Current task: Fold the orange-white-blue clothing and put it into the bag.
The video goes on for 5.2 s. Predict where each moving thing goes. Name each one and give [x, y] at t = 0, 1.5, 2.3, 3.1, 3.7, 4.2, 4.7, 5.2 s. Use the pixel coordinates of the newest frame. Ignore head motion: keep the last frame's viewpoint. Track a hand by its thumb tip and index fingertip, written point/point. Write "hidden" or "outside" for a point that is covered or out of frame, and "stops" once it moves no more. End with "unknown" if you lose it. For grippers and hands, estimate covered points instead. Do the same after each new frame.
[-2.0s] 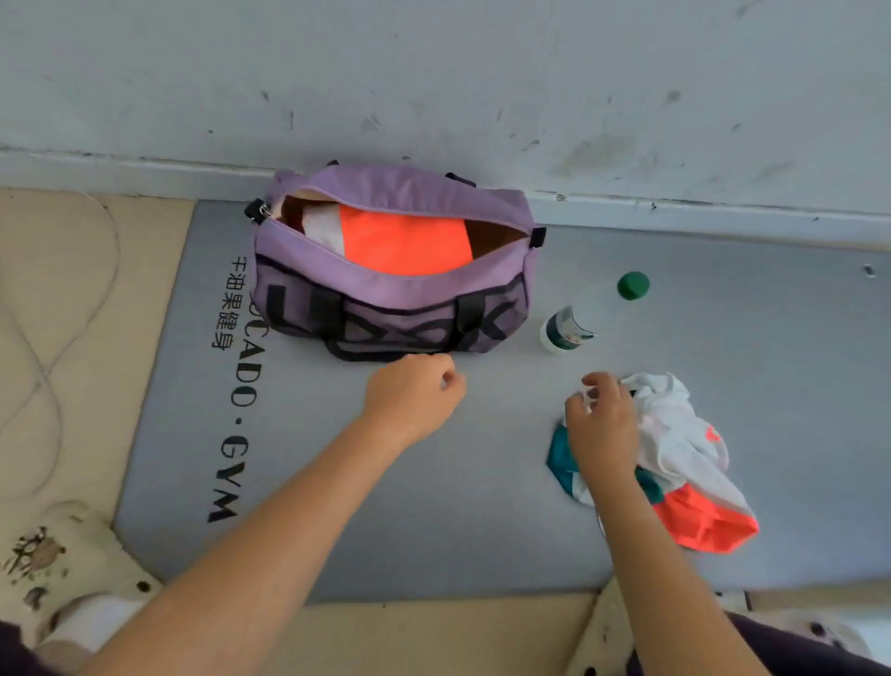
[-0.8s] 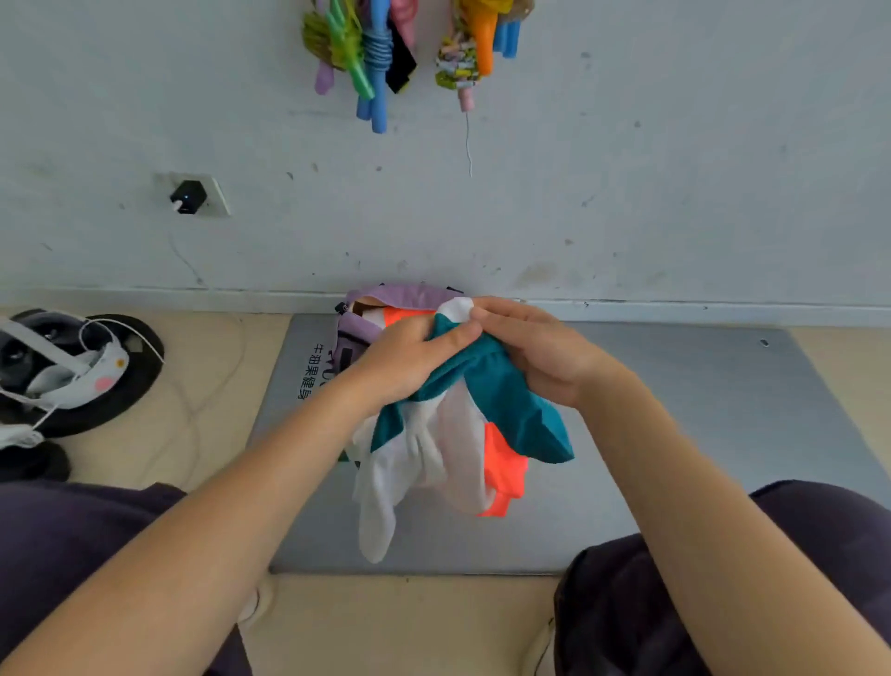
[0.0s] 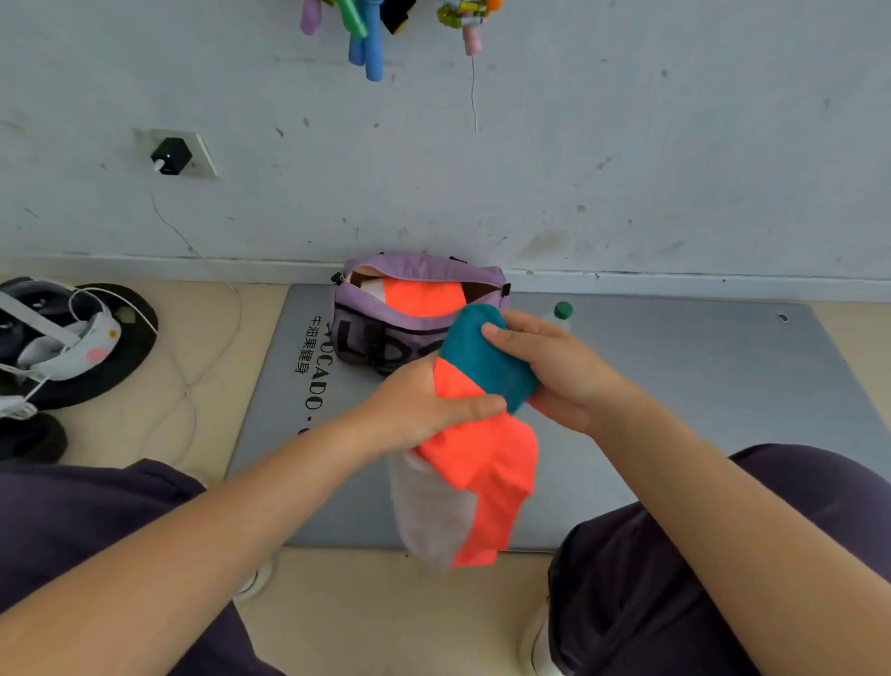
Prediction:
orange, white and teal zip-neck shirt: [466, 446] [467, 405] [477, 384] [437, 430] [486, 408] [491, 412] [472, 409] [463, 407]
left hand: [507, 402]/[495, 378] [478, 327]/[483, 340] [425, 333]/[434, 336] [468, 328]/[465, 355] [480, 392]/[459, 368] [454, 339]/[452, 342] [461, 371]/[449, 346] [423, 306]/[417, 339]
right hand: [481, 328]/[457, 326] [528, 281]/[524, 314] [532, 298]/[514, 289] [470, 350]/[481, 363] [547, 283]/[523, 298] [546, 280]/[530, 297] [556, 277]/[549, 300] [555, 279]/[547, 300]

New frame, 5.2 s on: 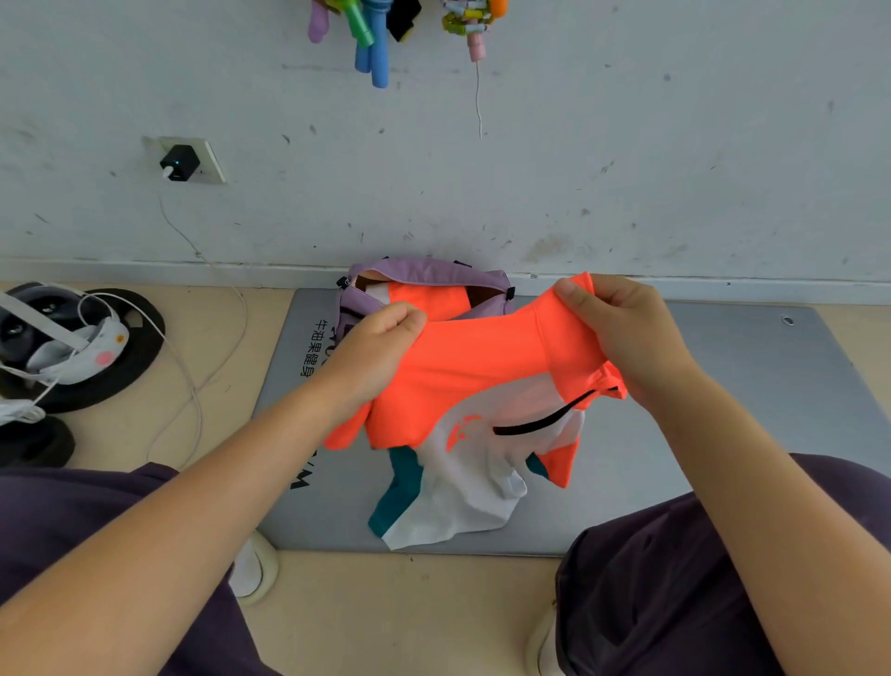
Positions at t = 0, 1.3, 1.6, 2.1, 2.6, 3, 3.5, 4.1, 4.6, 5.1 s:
orange, white and teal zip-neck shirt: [471, 407] [444, 401] [464, 423] [434, 400] [436, 402] [453, 403] [449, 398] [462, 406] [456, 422] [461, 443]
left hand: [429, 308]/[423, 341] [404, 272]/[422, 291] [511, 392]/[502, 367] [430, 310]/[431, 290] [438, 327]/[430, 294] [401, 303]/[390, 324] [358, 276]/[362, 308] [383, 320]/[395, 332] [384, 364]/[379, 373] [383, 391]/[344, 382]
right hand: [560, 281]/[552, 302] [523, 327]/[506, 319] [516, 307]/[494, 313] [503, 379]/[510, 371] [509, 320]/[496, 326] [564, 279]/[551, 306] [558, 304]/[542, 327] [547, 328]/[529, 342] [556, 362]/[542, 371] [543, 399]/[553, 395]

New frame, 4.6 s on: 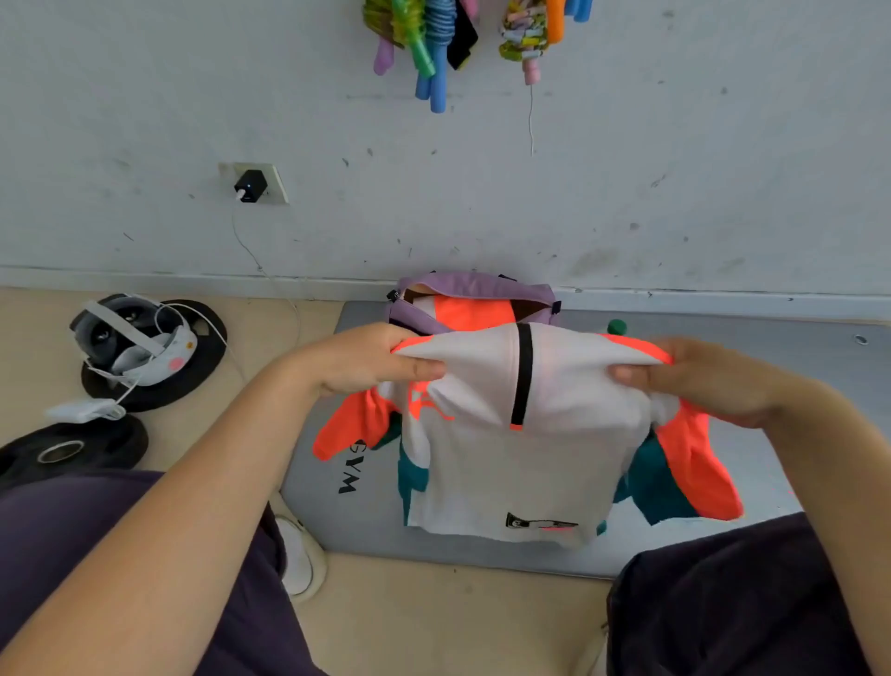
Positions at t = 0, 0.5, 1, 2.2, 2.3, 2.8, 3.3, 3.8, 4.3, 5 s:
orange, white and teal zip-neck shirt: [515, 432] [518, 454] [503, 356] [469, 489] [467, 490] [469, 503] [476, 502] [477, 502] [473, 491] [478, 491]
left hand: [446, 374]/[439, 383] [443, 400]/[405, 390] [430, 328]/[424, 333] [425, 407]/[401, 382] [409, 421]/[388, 411] [393, 459]/[394, 482] [382, 454]/[394, 466] [388, 434]/[399, 456] [355, 400]/[356, 399] [376, 419]/[379, 421]
right hand: [616, 376]/[601, 384] [602, 412]/[611, 410] [584, 343]/[587, 329] [554, 383]/[561, 374] [562, 400]/[565, 401] [564, 477]/[569, 490] [592, 479]/[588, 487] [569, 452]/[574, 470] [594, 415]/[584, 425] [605, 426]/[600, 439]

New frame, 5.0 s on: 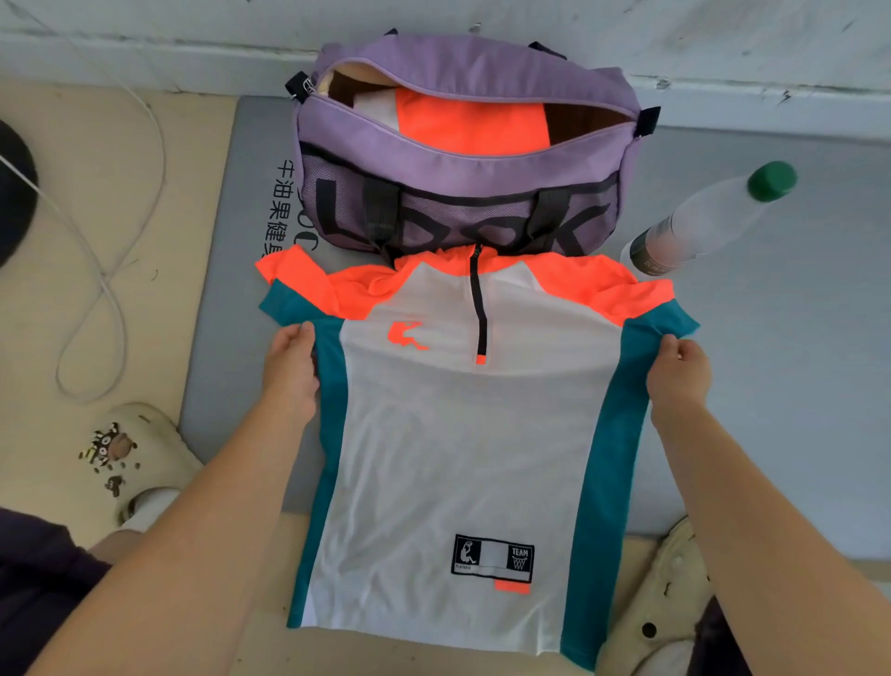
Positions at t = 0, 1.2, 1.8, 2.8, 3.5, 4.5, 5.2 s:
orange, white and teal zip-neck shirt: [471, 439] [487, 426] [481, 426] [481, 420] [482, 422] [481, 417] [476, 418]
left hand: [311, 326]/[315, 330] [370, 409]/[358, 406] [378, 500]/[364, 502] [363, 397]/[363, 407] [324, 351]/[323, 335] [310, 346]/[313, 355] [402, 357]/[377, 350]
right hand: [670, 339]/[662, 362] [627, 420]/[637, 450] [573, 484]/[578, 491] [615, 394]/[616, 418] [659, 355]/[656, 343] [656, 360]/[655, 365] [549, 367]/[565, 342]

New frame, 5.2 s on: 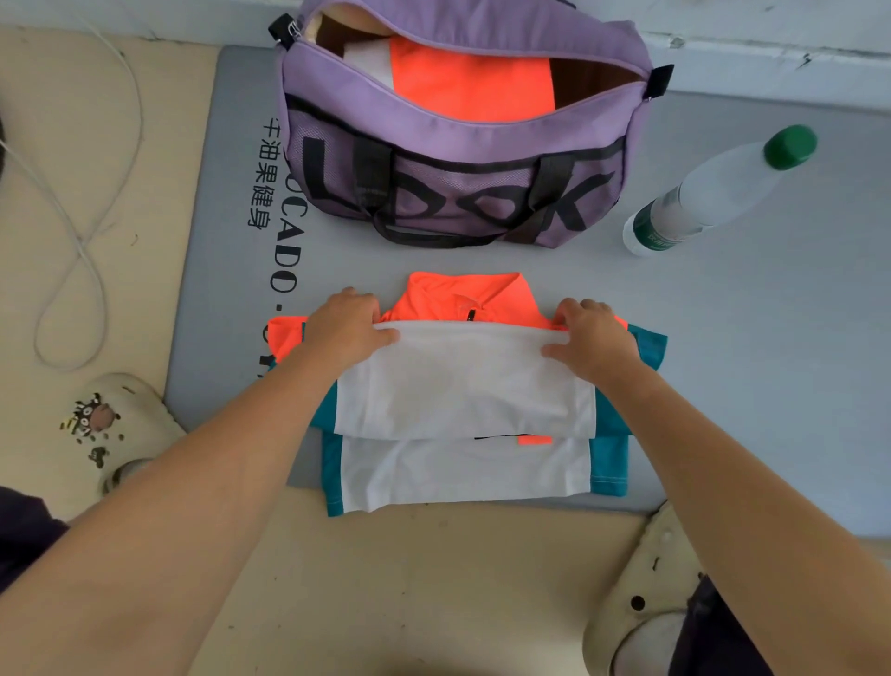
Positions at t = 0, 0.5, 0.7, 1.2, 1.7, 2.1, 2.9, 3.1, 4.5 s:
orange, white and teal zip-neck shirt: [469, 394] [468, 398] [469, 404] [495, 346] [488, 523] [505, 310] [471, 406] [472, 401] [468, 398]
left hand: [394, 331]/[369, 324] [380, 346]/[360, 348] [369, 340]/[339, 360] [266, 289]/[187, 332] [240, 274]/[164, 324] [316, 313]/[277, 347] [392, 389]/[373, 333] [379, 344]/[352, 324] [509, 405]/[514, 346]
right hand: [545, 344]/[563, 318] [563, 354]/[583, 351] [583, 357]/[600, 367] [726, 323]/[779, 356] [769, 302]/[779, 333] [695, 340]/[745, 382] [559, 400]/[585, 362] [604, 362]/[636, 353] [707, 389]/[696, 383]

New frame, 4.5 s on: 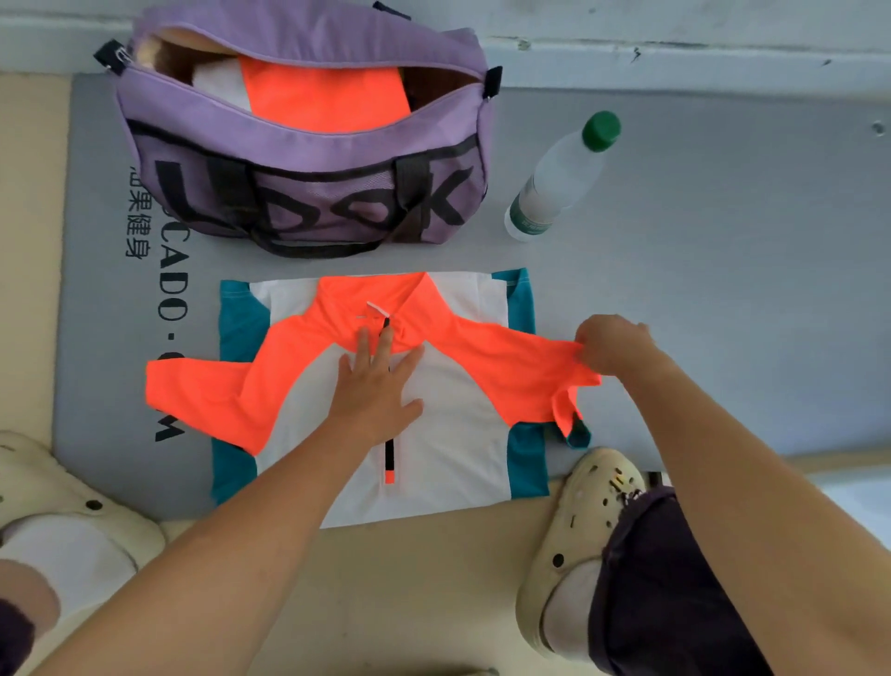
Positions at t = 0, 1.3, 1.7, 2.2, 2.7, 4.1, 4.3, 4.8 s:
left hand: [419, 398]/[417, 340] [440, 442]/[435, 383] [447, 431]/[435, 380] [451, 387]/[445, 386] [434, 408]/[435, 406] [404, 388]/[402, 395] [404, 385]/[400, 394] [199, 368]/[182, 365]
right hand: [593, 354]/[585, 350] [567, 384]/[596, 394] [583, 381]/[597, 385] [570, 372]/[580, 359] [511, 357]/[499, 350] [487, 358]/[503, 365] [498, 358]/[505, 361] [332, 390]/[368, 370]

